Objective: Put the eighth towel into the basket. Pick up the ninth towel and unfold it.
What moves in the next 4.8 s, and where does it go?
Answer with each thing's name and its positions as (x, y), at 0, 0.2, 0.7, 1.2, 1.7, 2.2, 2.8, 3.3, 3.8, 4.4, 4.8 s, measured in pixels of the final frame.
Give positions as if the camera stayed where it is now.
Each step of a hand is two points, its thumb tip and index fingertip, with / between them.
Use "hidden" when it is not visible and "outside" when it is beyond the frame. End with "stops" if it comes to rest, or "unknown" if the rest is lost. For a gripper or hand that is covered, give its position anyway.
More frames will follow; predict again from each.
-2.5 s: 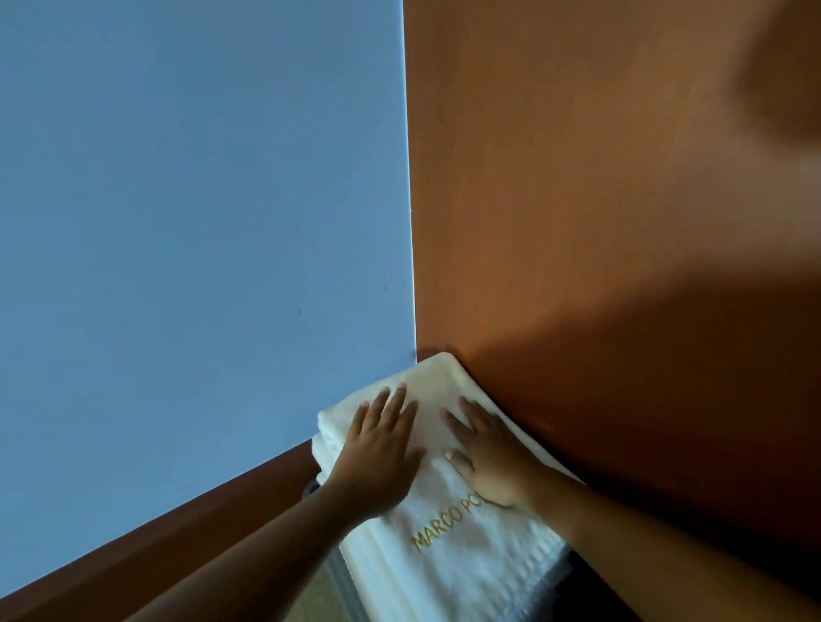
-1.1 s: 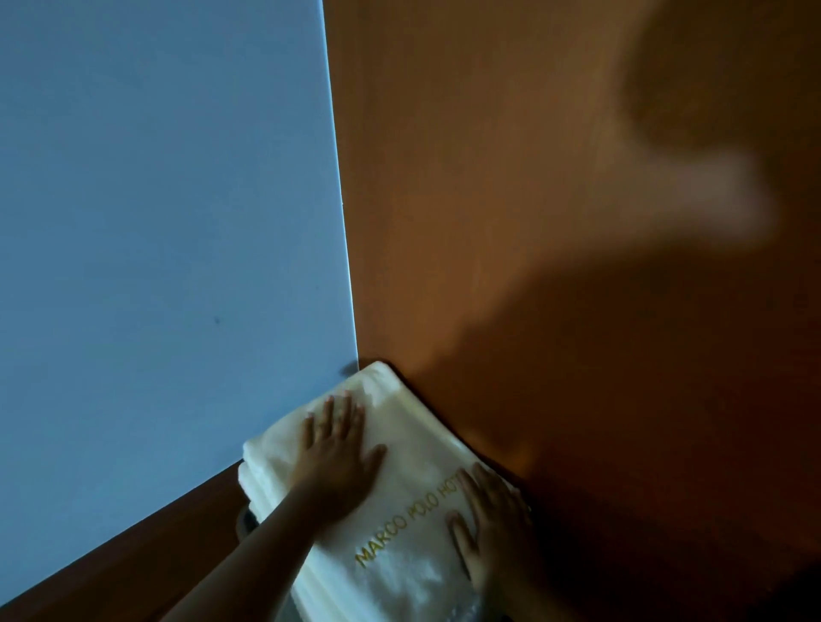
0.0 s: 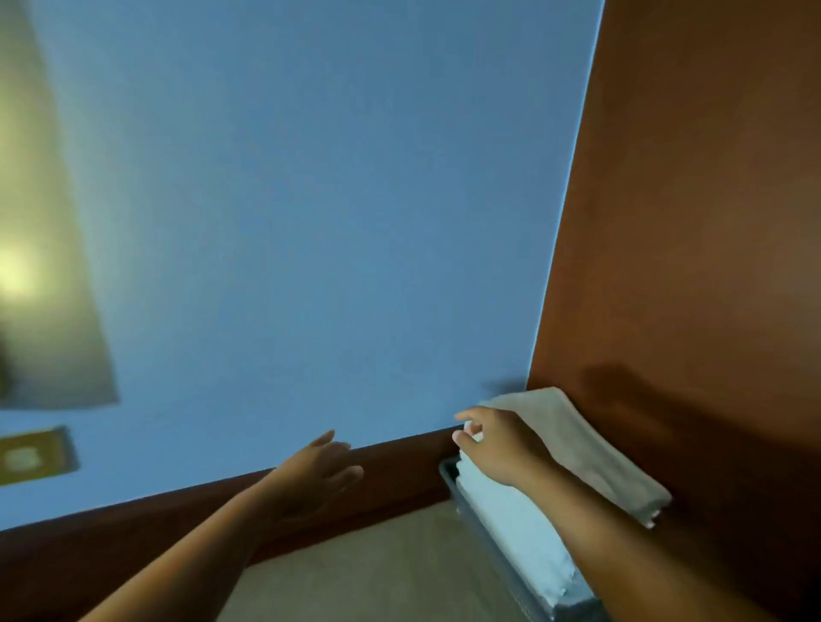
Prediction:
left hand: (364, 466)/(352, 441) (218, 562)/(214, 534) outside outside unknown
right hand: (458, 433)/(457, 419) (336, 478)/(336, 460) outside outside outside outside unknown

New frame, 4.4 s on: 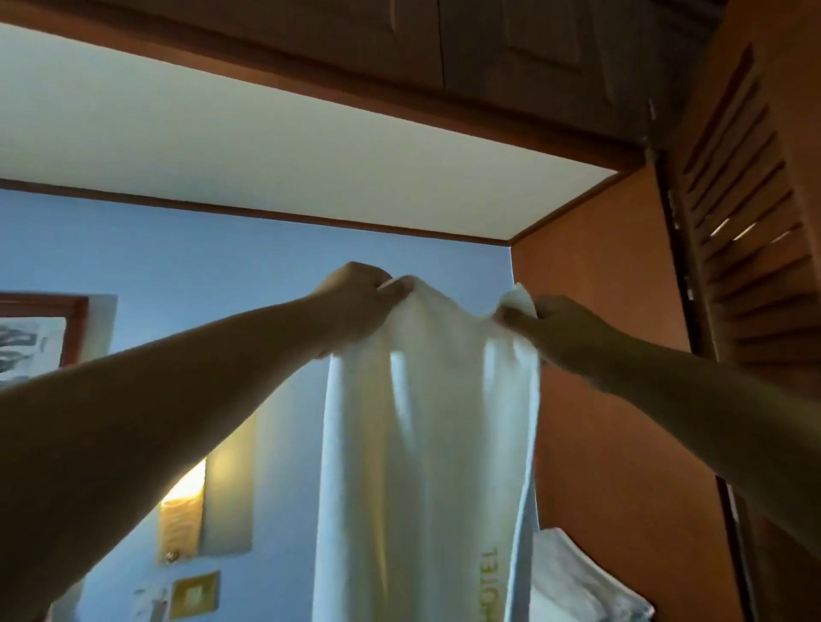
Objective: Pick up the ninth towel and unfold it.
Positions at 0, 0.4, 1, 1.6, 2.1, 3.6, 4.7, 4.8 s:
white hotel towel: (430, 468) (442, 580) outside outside outside outside outside outside
left hand: (410, 271)/(390, 310) (386, 359)/(361, 389) (413, 562)/(402, 593) outside outside outside outside outside
right hand: (492, 310)/(496, 326) (516, 381)/(509, 379) (417, 564)/(450, 592) outside/(441, 608) (438, 582)/outside outside outside outside

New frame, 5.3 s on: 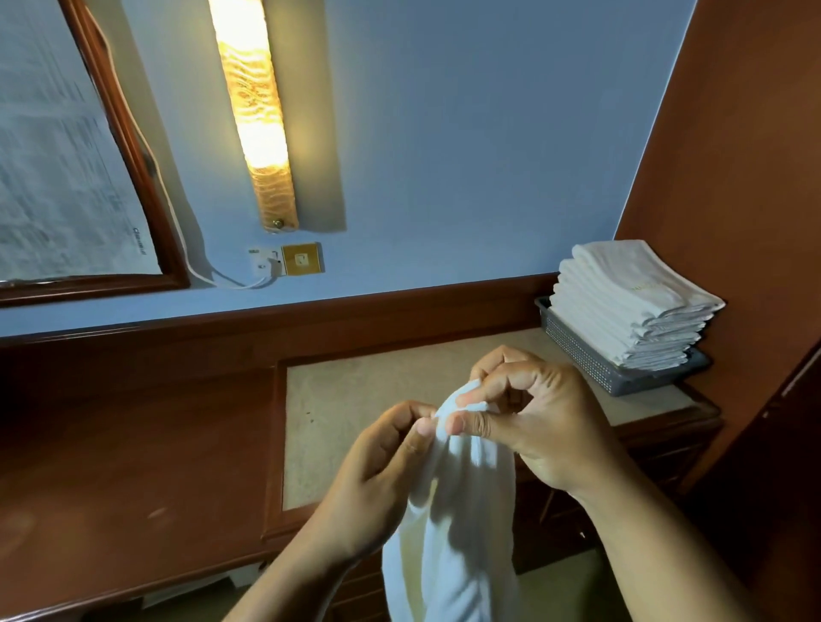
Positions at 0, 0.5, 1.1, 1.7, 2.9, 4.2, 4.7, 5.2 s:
white hotel towel: (455, 526) (399, 555) (546, 544) (692, 537) (565, 548) (615, 580) (686, 554) (694, 592)
left hand: (437, 422)/(450, 435) (425, 434)/(416, 444) (539, 416)/(543, 422) (609, 437)/(624, 435) (317, 597)/(312, 588) (578, 496)/(561, 475) (605, 448)/(607, 447) (651, 469)/(661, 473)
right hand: (448, 425)/(459, 407) (411, 414)/(429, 404) (562, 398)/(538, 394) (638, 413)/(645, 406) (659, 400)/(653, 399) (602, 432)/(592, 432) (654, 420)/(645, 417) (688, 452)/(688, 453)

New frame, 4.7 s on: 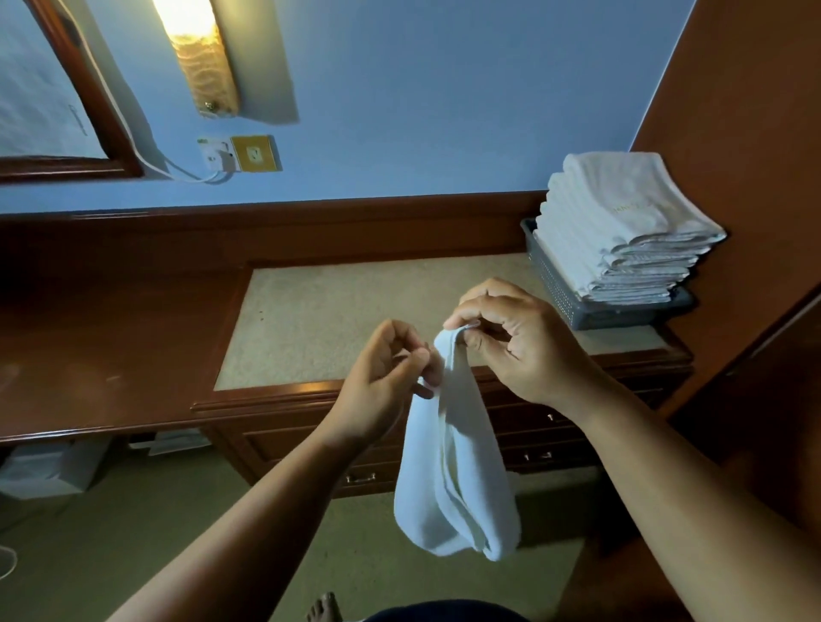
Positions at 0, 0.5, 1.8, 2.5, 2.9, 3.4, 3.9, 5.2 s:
white hotel towel: (453, 462) (420, 491) (435, 415) (378, 459) (360, 463) (366, 473) (360, 364) (362, 317)
left hand: (419, 354)/(423, 354) (443, 377)/(453, 383) (348, 473)/(343, 489) (161, 437)/(156, 444) (138, 452)/(125, 468) (147, 440)/(136, 449) (163, 285)/(163, 277) (254, 249)/(248, 259)
right hand: (463, 329)/(450, 324) (474, 362)/(465, 362) (516, 242)/(514, 241) (571, 361)/(562, 357) (541, 372)/(548, 380) (564, 368)/(554, 364) (530, 247)/(522, 245) (456, 242)/(461, 247)

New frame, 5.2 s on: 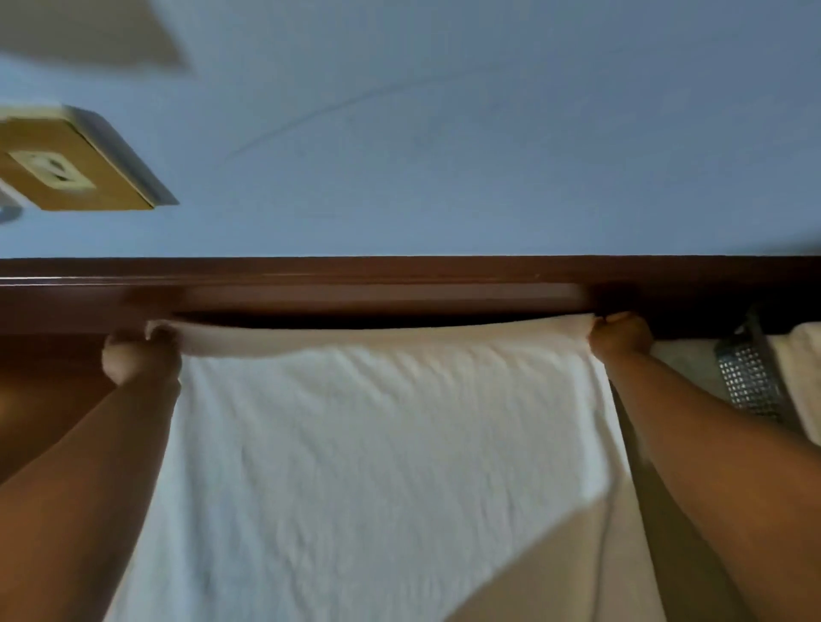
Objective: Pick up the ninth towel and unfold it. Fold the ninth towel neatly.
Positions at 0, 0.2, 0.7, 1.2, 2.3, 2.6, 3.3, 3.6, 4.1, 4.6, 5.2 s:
white hotel towel: (391, 481) (396, 500) (368, 539) (405, 568) (436, 609) (432, 598) (418, 567) (400, 560) (389, 542) (359, 512) (390, 501)
left hand: (168, 316)/(162, 328) (236, 375)/(205, 347) outside outside outside outside outside outside outside outside outside/(205, 593)
right hand: (591, 325)/(594, 328) (577, 378)/(599, 364) outside outside outside outside outside outside outside/(382, 616) outside/(187, 543) (281, 549)/(277, 489)

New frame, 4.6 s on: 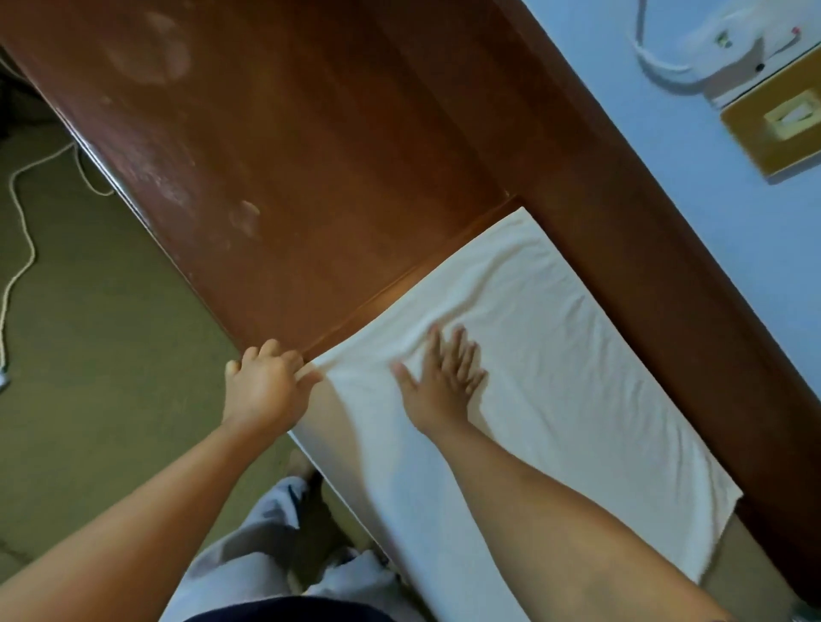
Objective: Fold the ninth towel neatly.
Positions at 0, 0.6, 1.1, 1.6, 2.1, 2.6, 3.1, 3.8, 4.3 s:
white hotel towel: (526, 430) (529, 444) (529, 444) (529, 444) (529, 444) (529, 444) (527, 469) (512, 421) (495, 425)
left hand: (316, 369)/(297, 381) (424, 402)/(435, 369) (526, 265)/(533, 218) (538, 340)/(547, 296) (446, 372)/(437, 316) (330, 418)/(310, 377) (338, 413)/(320, 380) (254, 443)/(251, 440) (311, 400)/(293, 405)
right hand: (396, 363)/(437, 329) (484, 396)/(507, 362) (545, 356)/(561, 323) (677, 476)/(700, 480) (616, 485)/(638, 467) (441, 483)/(436, 436) (437, 492)/(439, 446) (350, 416)/(296, 386) (416, 323)/(397, 316)

